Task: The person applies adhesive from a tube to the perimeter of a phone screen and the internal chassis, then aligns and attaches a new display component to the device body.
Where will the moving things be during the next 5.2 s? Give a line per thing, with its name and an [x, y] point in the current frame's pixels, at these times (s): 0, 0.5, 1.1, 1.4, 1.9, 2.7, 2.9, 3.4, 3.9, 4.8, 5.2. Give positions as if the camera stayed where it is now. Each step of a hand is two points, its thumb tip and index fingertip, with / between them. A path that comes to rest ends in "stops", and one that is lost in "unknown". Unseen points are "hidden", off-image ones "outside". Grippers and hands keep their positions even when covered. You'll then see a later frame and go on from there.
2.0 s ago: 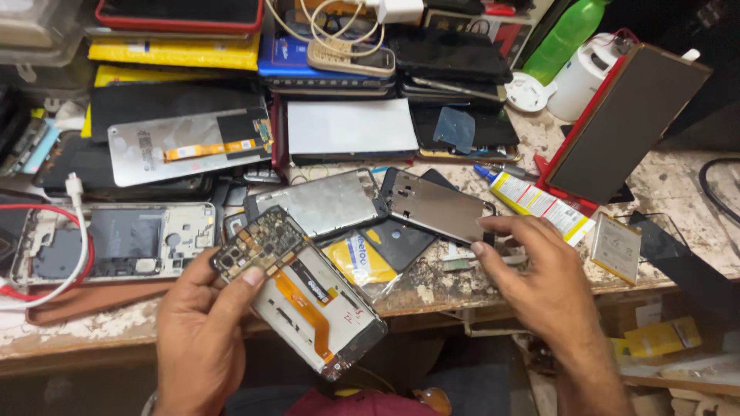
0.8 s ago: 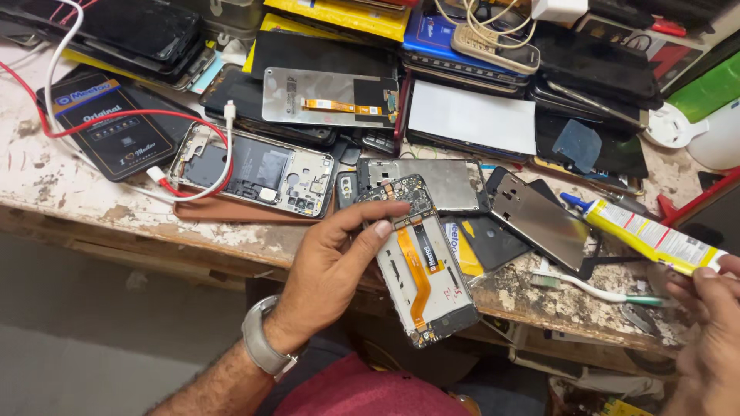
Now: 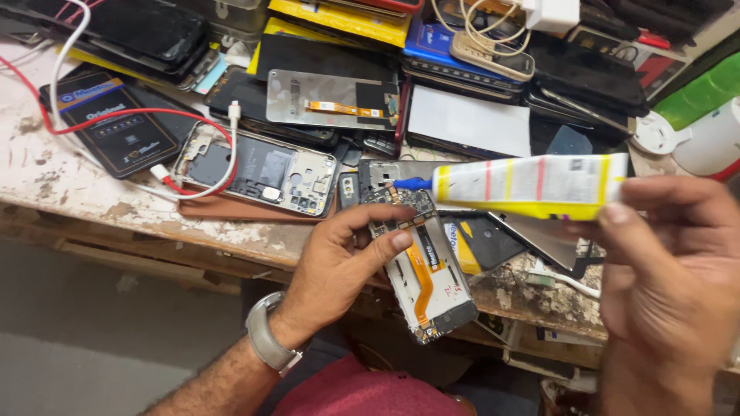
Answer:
opened phone chassis with circuit board: [420, 261] [421, 263] [423, 264] [421, 261] [420, 255] [419, 254] [418, 255] [419, 254] [421, 250] stops
yellow and white glue tube: [526, 187] [484, 188] [494, 200] [490, 202] [594, 203] [520, 250] [518, 254] [525, 263] [533, 275] [531, 287] [530, 293]
small blue tube cap: [408, 184] [385, 221] [392, 227] [390, 224] [380, 219] stops
left hand: [403, 241]/[412, 216] [403, 231]/[411, 223] [408, 236]/[414, 227] [408, 234]/[413, 228] [396, 224]/[406, 223] stops
right hand: [623, 205]/[638, 195] [565, 184]/[576, 165] [568, 176]/[499, 204] [533, 167]/[503, 206] [607, 178]/[560, 193] [528, 224]/[516, 247] [529, 228]/[520, 248] [538, 237]/[528, 258] [546, 250]/[535, 268] [546, 265]/[537, 281] [542, 270]/[535, 287]

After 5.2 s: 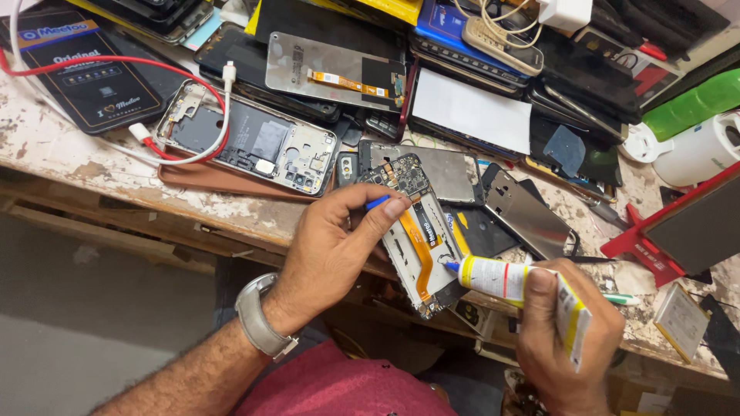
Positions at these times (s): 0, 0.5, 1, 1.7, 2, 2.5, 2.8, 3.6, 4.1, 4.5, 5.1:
yellow and white glue tube: [523, 288] [520, 295] [554, 293] [479, 244] [487, 252] [484, 271] [494, 277] [496, 302] [536, 301] [590, 261] [528, 237]
small blue tube cap: [377, 202] [377, 201] [380, 199] [384, 201] [383, 202] [383, 199] [381, 199] [382, 199] [377, 199] [383, 207] [391, 214]
left hand: [397, 208]/[405, 204] [394, 209]/[405, 204] [394, 204]/[408, 198] [395, 203]/[409, 199] [395, 203]/[411, 200] [394, 203]/[408, 199] [394, 203]/[408, 200] [395, 203]/[409, 200] [391, 203]/[408, 200] [398, 211]/[411, 204] [405, 222]/[416, 213]
right hand: [536, 265]/[526, 282] [533, 272]/[523, 285] [566, 273]/[547, 274] [484, 222]/[473, 244] [494, 228]/[483, 249] [491, 249]/[482, 266] [500, 257]/[491, 275] [506, 285]/[502, 288] [543, 285]/[530, 289] [600, 249]/[559, 239] [527, 222]/[499, 221]

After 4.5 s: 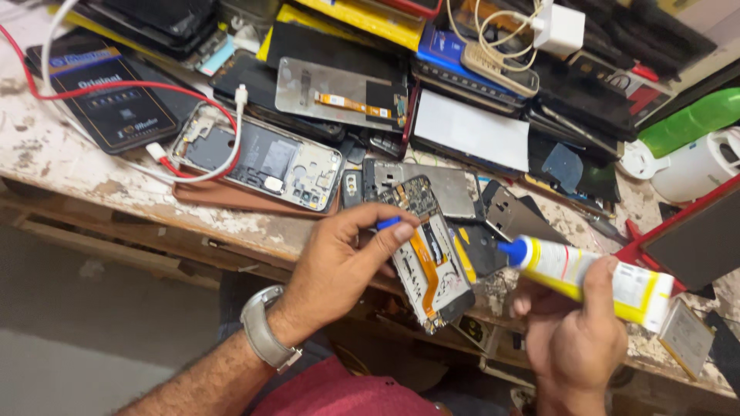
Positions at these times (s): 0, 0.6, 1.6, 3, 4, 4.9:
opened phone chassis with circuit board: [424, 254] [423, 257] [420, 257] [423, 250] [390, 242] [442, 243]
yellow and white glue tube: [590, 277] [530, 254] [525, 253] [607, 237] [585, 243] [585, 243]
small blue tube cap: [388, 223] [396, 230] [397, 231] [555, 192] stops
silver phone battery with yellow edges: [687, 337] [687, 337] [687, 337] [687, 337] [708, 347] outside
left hand: [404, 227]/[416, 221] [411, 238]/[421, 230] [412, 237]/[420, 230] [398, 236]/[396, 177] [352, 222]/[346, 153] [402, 220]/[395, 155]
right hand: [599, 266]/[559, 255] [527, 239]/[501, 238] [524, 236]/[497, 235] [617, 238]/[676, 232] outside [670, 296]/[696, 284]

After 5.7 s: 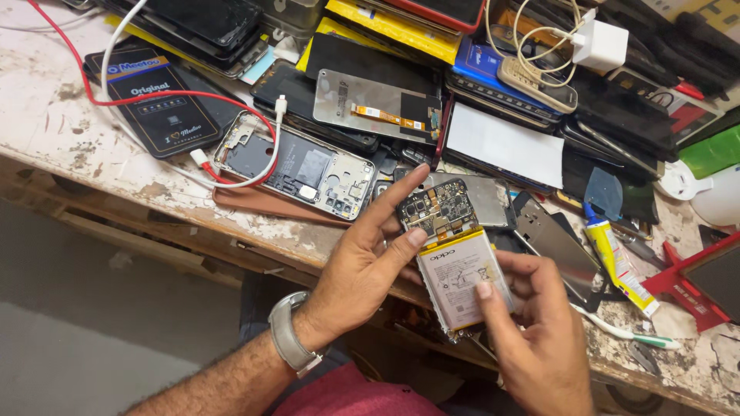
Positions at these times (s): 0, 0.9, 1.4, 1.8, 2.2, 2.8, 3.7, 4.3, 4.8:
opened phone chassis with circuit board: [453, 257] [456, 264] [456, 260] [446, 264] [446, 271] stops
silver phone battery with yellow edges: [465, 281] [464, 279] [463, 279] [452, 283] [450, 291] stops
left hand: [422, 235]/[420, 170] [428, 242]/[440, 196] [438, 261]/[440, 184] [438, 262]/[419, 171] [438, 271]/[428, 175] stops
right hand: [482, 284]/[489, 254] [478, 278]/[501, 265] [492, 290]/[492, 266] [488, 284]/[490, 267] [481, 242]/[480, 218] [476, 241]/[477, 226] [475, 240]/[471, 227] [489, 244]/[481, 224] [485, 236]/[478, 228]

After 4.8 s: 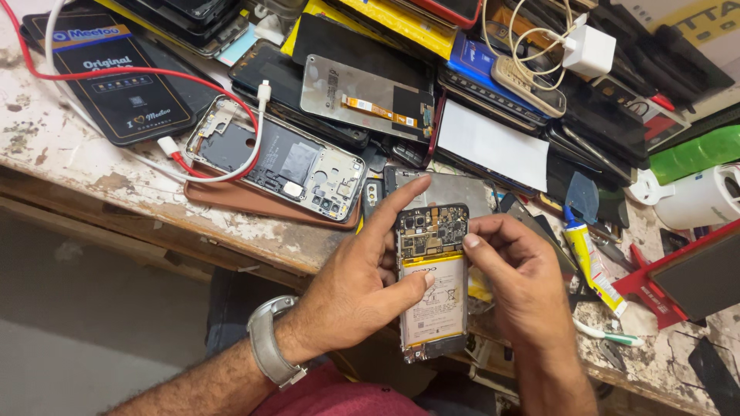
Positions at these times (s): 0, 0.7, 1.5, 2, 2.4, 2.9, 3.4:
right hand: [471, 241]/[464, 232] [473, 248]/[465, 232] [462, 251]/[465, 234] [467, 256]/[464, 231] [489, 251]/[484, 227] [484, 279]/[465, 244] [491, 291]/[472, 260]

